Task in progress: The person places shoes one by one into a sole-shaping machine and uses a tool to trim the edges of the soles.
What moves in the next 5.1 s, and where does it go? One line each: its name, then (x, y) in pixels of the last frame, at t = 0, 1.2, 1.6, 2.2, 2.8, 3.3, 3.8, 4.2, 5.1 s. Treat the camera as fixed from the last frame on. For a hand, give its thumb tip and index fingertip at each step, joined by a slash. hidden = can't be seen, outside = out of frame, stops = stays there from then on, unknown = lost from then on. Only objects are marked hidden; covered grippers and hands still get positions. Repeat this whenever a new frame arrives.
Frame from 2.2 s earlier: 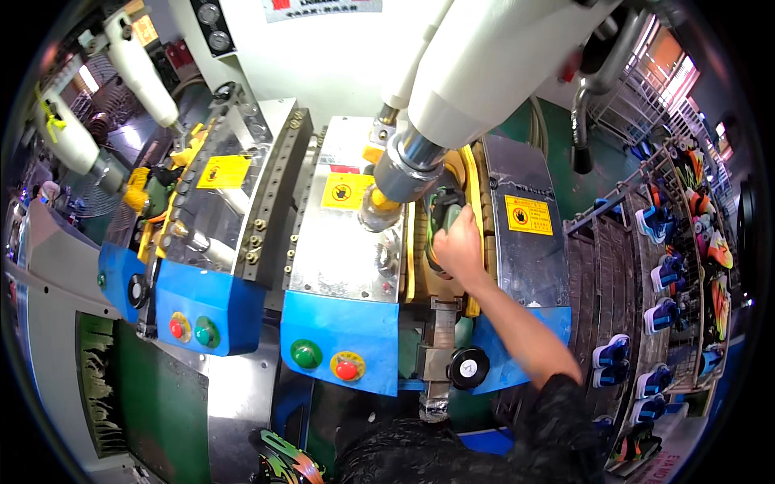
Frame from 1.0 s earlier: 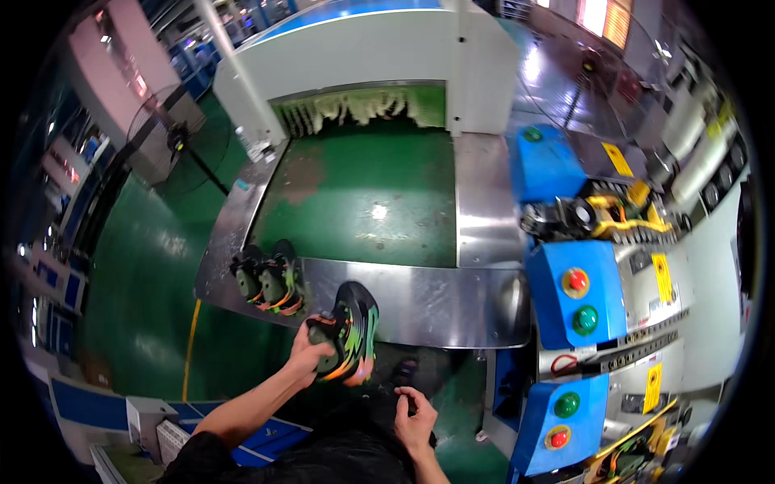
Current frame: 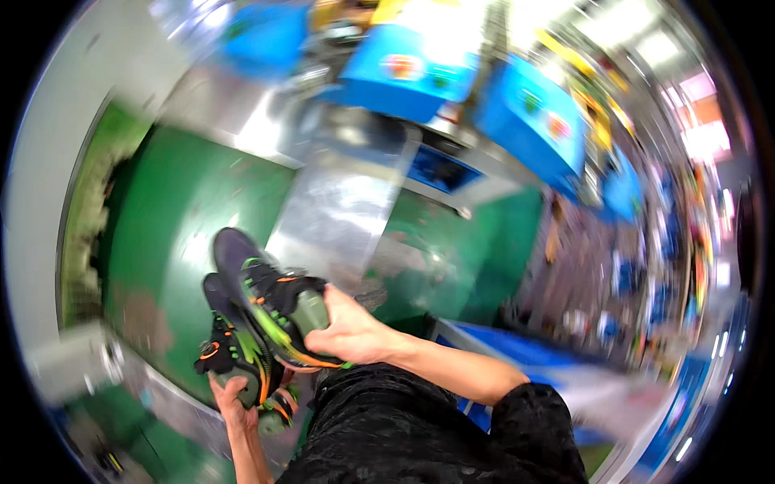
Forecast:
black, green and orange sneaker: (236, 342) outside outside hidden hidden hidden hidden hidden hidden
black, green and orange sneaker: (276, 302) outside outside hidden hidden hidden hidden hidden hidden
black, green and orange sneaker: outside outside outside outside (329, 6) outside (187, 378) (213, 422) (207, 431)
left hand: (240, 381)/(218, 352) outside unknown
right hand: (307, 340)/(292, 284) outside outside (254, 423)/(240, 416) (420, 272)/(410, 262) (405, 230)/(397, 220) (372, 333)/(358, 330) (306, 381)/(297, 376) (365, 334)/(354, 325)

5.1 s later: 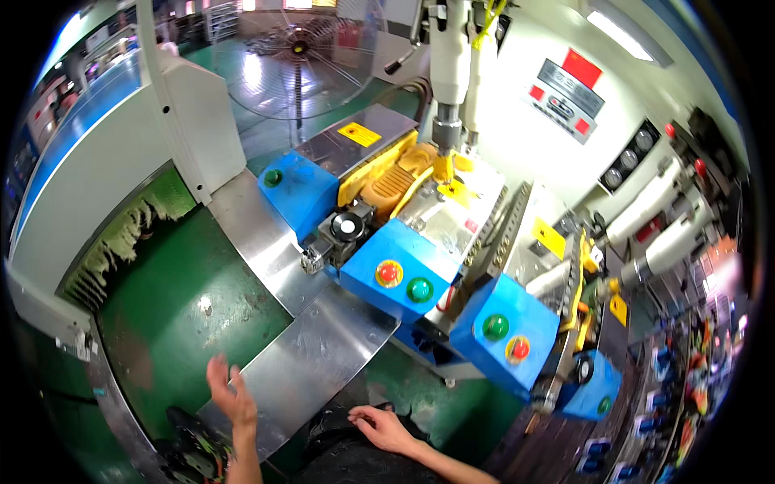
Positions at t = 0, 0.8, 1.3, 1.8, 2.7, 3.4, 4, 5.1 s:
red and yellow scissors: (448, 298) hidden hidden hidden hidden hidden hidden (460, 232)
left hand: (231, 371)/(215, 357) (419, 194)/(412, 202) (416, 191)/(411, 197) (414, 193)/(408, 199) (412, 189)/(406, 192) (307, 426)/(302, 421) (264, 400)/(264, 395) (323, 351)/(319, 338)
right hand: (356, 421)/(350, 413) (427, 386)/(424, 385) (435, 394)/(433, 392) (431, 403)/(429, 400) (424, 402)/(423, 399) (437, 306)/(442, 303) (442, 314)/(448, 314) (461, 250)/(453, 234)

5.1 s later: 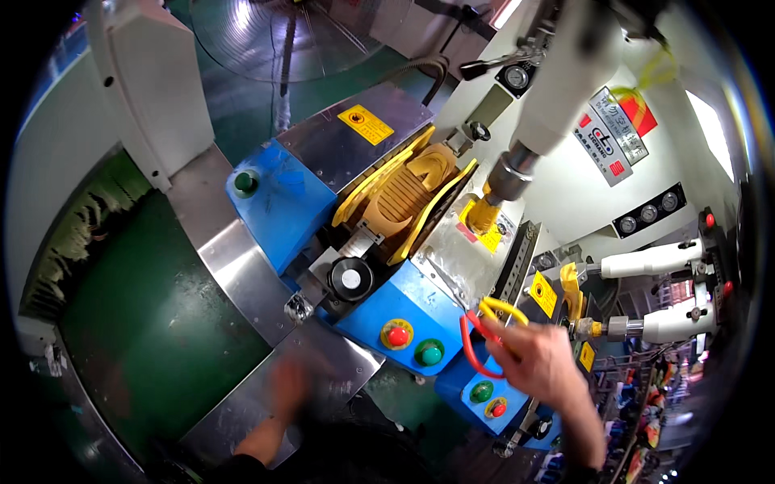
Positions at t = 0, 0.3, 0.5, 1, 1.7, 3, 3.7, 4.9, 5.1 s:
red and yellow scissors: (487, 327) (432, 252) (420, 239) (415, 250) (401, 235) (410, 216) (419, 236) (411, 261) (411, 250)
left hand: (287, 376)/(282, 364) (293, 385)/(287, 374) (294, 384)/(288, 373) (290, 384)/(285, 375) (289, 381)/(287, 373) (287, 381)/(285, 374) (287, 383)/(286, 376) (289, 383)/(287, 375) (289, 393)/(283, 379)
right hand: (482, 341)/(472, 318) (453, 261)/(453, 253) (442, 239)/(449, 237) (427, 251)/(429, 249) (405, 220)/(408, 219) (425, 199)/(432, 196) (436, 227)/(442, 220) (433, 253)/(429, 251) (429, 260)/(420, 246)

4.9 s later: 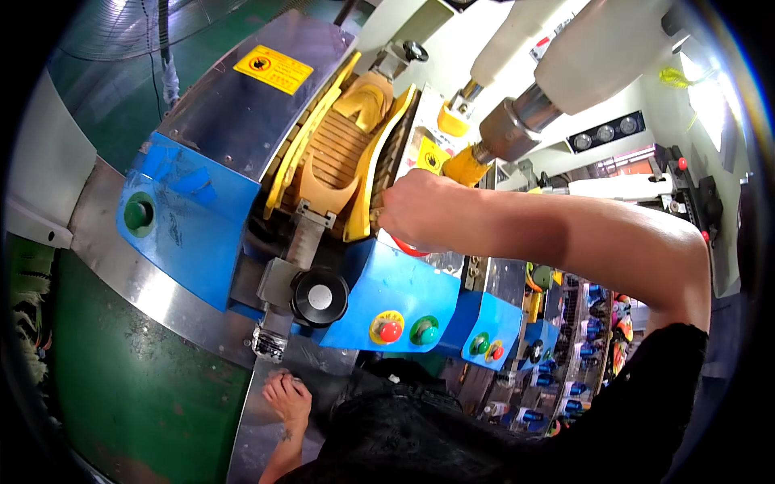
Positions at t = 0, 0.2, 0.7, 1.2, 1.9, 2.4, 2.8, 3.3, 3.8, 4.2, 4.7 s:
red and yellow scissors: (406, 242) (399, 223) (404, 224) (410, 214) (404, 234) (418, 247) (463, 280) (461, 337) (463, 292) (425, 238) (403, 231)
left hand: (292, 381)/(287, 375) (295, 390)/(285, 379) (296, 381)/(291, 376) (295, 381)/(291, 376) (290, 383)/(285, 377) (271, 383)/(268, 381) (348, 246)/(331, 231) (353, 232)/(335, 228) (350, 229)/(338, 225) (354, 230)/(342, 227) (358, 227)/(345, 223)
right hand: (432, 227)/(425, 226) (425, 233)/(409, 216) (416, 210)/(412, 204) (431, 191)/(427, 182) (417, 247)/(411, 236) (437, 255)/(430, 229) (470, 321)/(455, 281) (472, 378)/(441, 341) (466, 306)/(463, 260) (449, 247)/(439, 235) (436, 228)/(435, 225)

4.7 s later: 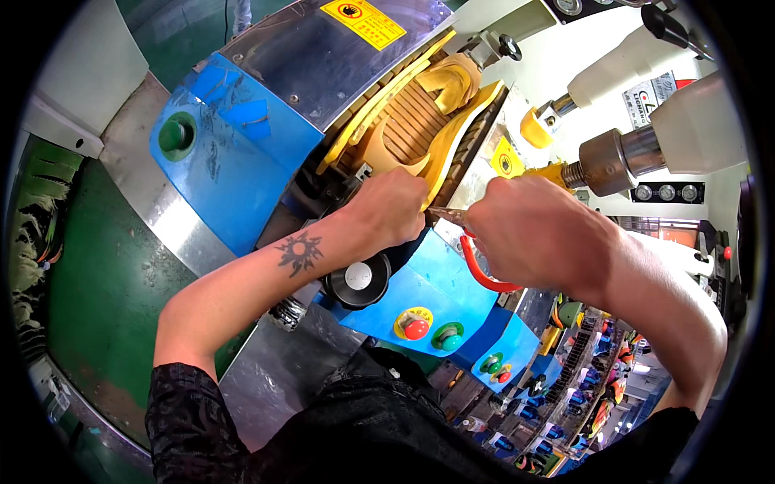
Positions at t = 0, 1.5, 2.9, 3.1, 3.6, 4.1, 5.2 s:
red and yellow scissors: (472, 236) (475, 249) (466, 250) (470, 241) (455, 232) (454, 232) (484, 304)
yellow rubber side pad: (452, 139) (480, 104) (457, 142) stops
left hand: (417, 213)/(405, 205) (411, 212)/(402, 209) (255, 285)/(248, 286) (245, 304)/(238, 307) (290, 337)/(288, 332) (293, 341)/(290, 331) (229, 328)/(226, 327)
right hand: (508, 244)/(508, 240) (498, 205)/(485, 192) (481, 228)/(482, 224) (488, 222)/(489, 218) (461, 204)/(471, 206) (463, 215)/(456, 212) (489, 320)/(497, 294)

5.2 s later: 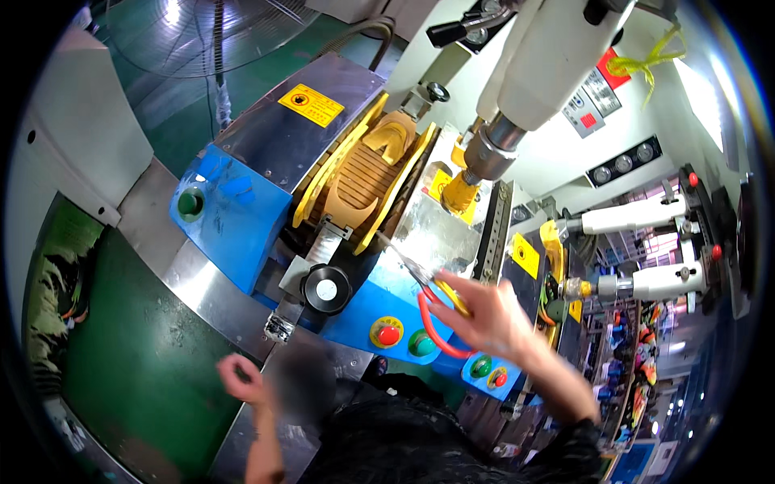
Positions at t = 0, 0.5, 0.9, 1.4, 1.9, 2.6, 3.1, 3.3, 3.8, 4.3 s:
red and yellow scissors: (432, 296) (451, 356) (437, 347) (420, 245) (393, 164) (450, 133) (452, 135) (458, 133) (451, 130) (440, 256)
yellow rubber side pad: (395, 188) (409, 182) (386, 171) (383, 158) (385, 165) (407, 143) (406, 144) (410, 143) (411, 147) (382, 162)
left hand: (240, 358)/(238, 358) (399, 201)/(386, 199) (375, 169)/(371, 173) (371, 157)/(366, 159) (372, 162)/(373, 159) (381, 161)/(380, 154) (380, 164)/(377, 160) (382, 164)/(381, 159) (382, 163)/(382, 159) (375, 155)/(362, 157)
right hand: (437, 306)/(445, 288) (448, 382)/(450, 345) (432, 369)/(437, 336) (412, 273)/(421, 242) (415, 197)/(413, 148) (453, 132)/(452, 127) (461, 135)/(462, 132) (463, 131)/(461, 129) (454, 126)/(454, 122) (447, 278)/(441, 242)

